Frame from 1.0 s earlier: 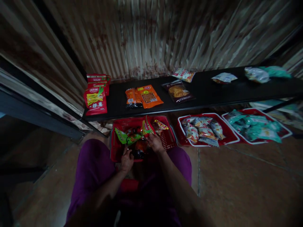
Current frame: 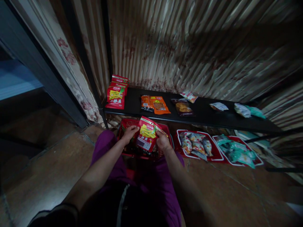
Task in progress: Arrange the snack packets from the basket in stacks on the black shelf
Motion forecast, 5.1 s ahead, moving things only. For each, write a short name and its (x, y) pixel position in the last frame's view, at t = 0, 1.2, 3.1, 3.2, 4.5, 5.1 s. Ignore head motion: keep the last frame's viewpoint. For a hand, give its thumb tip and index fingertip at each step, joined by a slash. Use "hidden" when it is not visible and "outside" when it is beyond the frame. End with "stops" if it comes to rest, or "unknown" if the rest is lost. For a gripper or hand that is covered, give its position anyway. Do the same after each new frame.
red snack packet with yellow fries picture: (147, 135) (143, 133) (141, 124) (141, 125) (135, 131) (139, 130)
left hand: (140, 128)/(140, 129) (137, 123)/(137, 124) (135, 122)/(136, 123) (136, 122)/(136, 123) (130, 114)/(129, 116) (134, 115)/(133, 117)
right hand: (155, 130)/(155, 129) (151, 129)/(151, 127) (150, 138)/(152, 133) (150, 137)/(154, 130) (145, 148)/(145, 141) (145, 150)/(146, 142)

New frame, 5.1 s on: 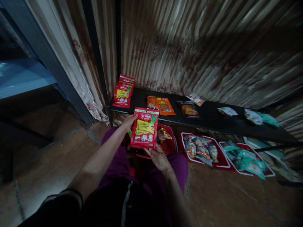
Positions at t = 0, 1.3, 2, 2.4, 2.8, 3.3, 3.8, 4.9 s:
red snack packet with yellow fries picture: (144, 129) (140, 125) (132, 112) (126, 96) stops
left hand: (140, 114)/(139, 116) (134, 120)/(134, 123) (123, 108)/(126, 112) (119, 97)/(116, 92) (125, 99)/(122, 92) (127, 103)/(125, 94) (128, 103)/(125, 94) (127, 100)/(125, 93)
right hand: (150, 148)/(151, 141) (147, 140)/(148, 137) (138, 123)/(138, 123) (130, 105)/(131, 106) (129, 103)/(128, 104) unknown

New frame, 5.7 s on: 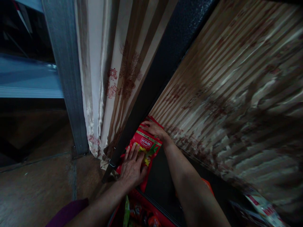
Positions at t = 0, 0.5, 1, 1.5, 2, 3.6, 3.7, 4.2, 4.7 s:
left hand: (146, 166)/(145, 153) (144, 163)/(144, 148) (144, 162)/(145, 148) (142, 158)/(142, 146) (147, 149)/(147, 141) (147, 156)/(148, 145) stops
right hand: (142, 128)/(141, 127) (145, 126)/(143, 124) (152, 148)/(158, 140) (144, 142)/(146, 136) (145, 147)/(145, 138) (140, 129)/(143, 125) (140, 129)/(143, 125) (139, 127)/(143, 124) unknown

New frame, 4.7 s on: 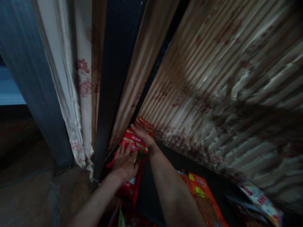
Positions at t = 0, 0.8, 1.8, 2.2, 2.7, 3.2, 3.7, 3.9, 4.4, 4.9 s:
red snack packet with yellow fries picture: (129, 168) (127, 165) (127, 165) (129, 164) (128, 163) (129, 162) (129, 159) (130, 159) (130, 163) (129, 162)
left hand: (138, 163)/(138, 150) (134, 156)/(134, 146) (125, 180)/(127, 160) (128, 174)/(125, 155) (121, 166)/(121, 152) (124, 167)/(125, 150) (128, 168)/(126, 151) (129, 168)/(127, 151) (127, 167)/(126, 151) (128, 174)/(128, 158)

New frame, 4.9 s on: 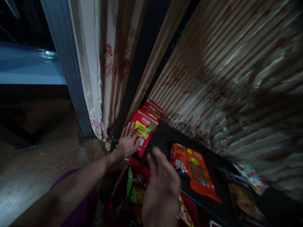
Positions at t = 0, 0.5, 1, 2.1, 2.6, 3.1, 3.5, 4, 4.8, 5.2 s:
left hand: (140, 139)/(140, 128) (139, 138)/(139, 127) (138, 139)/(140, 128) (135, 149)/(136, 137) (135, 146)/(134, 134) (137, 146)/(136, 134) (138, 146)/(140, 135) (154, 189)/(161, 184) (177, 171)/(170, 160) (176, 168)/(172, 160)

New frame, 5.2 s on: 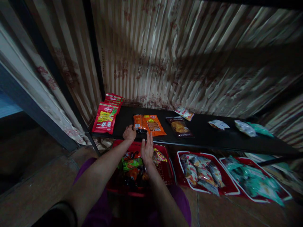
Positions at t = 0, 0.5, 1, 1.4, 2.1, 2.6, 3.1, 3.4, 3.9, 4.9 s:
orange and black snack packet: (139, 124) (134, 130) (134, 145) (137, 160) (129, 179) (133, 186) (131, 189) (131, 189) (136, 186) (135, 186)
left hand: (134, 128)/(133, 126) (127, 138)/(128, 136) (132, 170)/(136, 157) (123, 172)/(126, 164) (125, 169)/(125, 159) (129, 178)/(130, 168) (121, 171)/(122, 176) (121, 171)/(123, 176) (120, 166)/(129, 168) (128, 178)/(132, 174)
right hand: (144, 140)/(147, 133) (132, 139)/(135, 133) (132, 155)/(138, 146) (140, 176)/(140, 165) (140, 187)/(140, 173) (143, 176)/(146, 175) (140, 175)/(142, 174) (142, 175)/(142, 175) (153, 173)/(152, 176) (150, 171)/(149, 172)

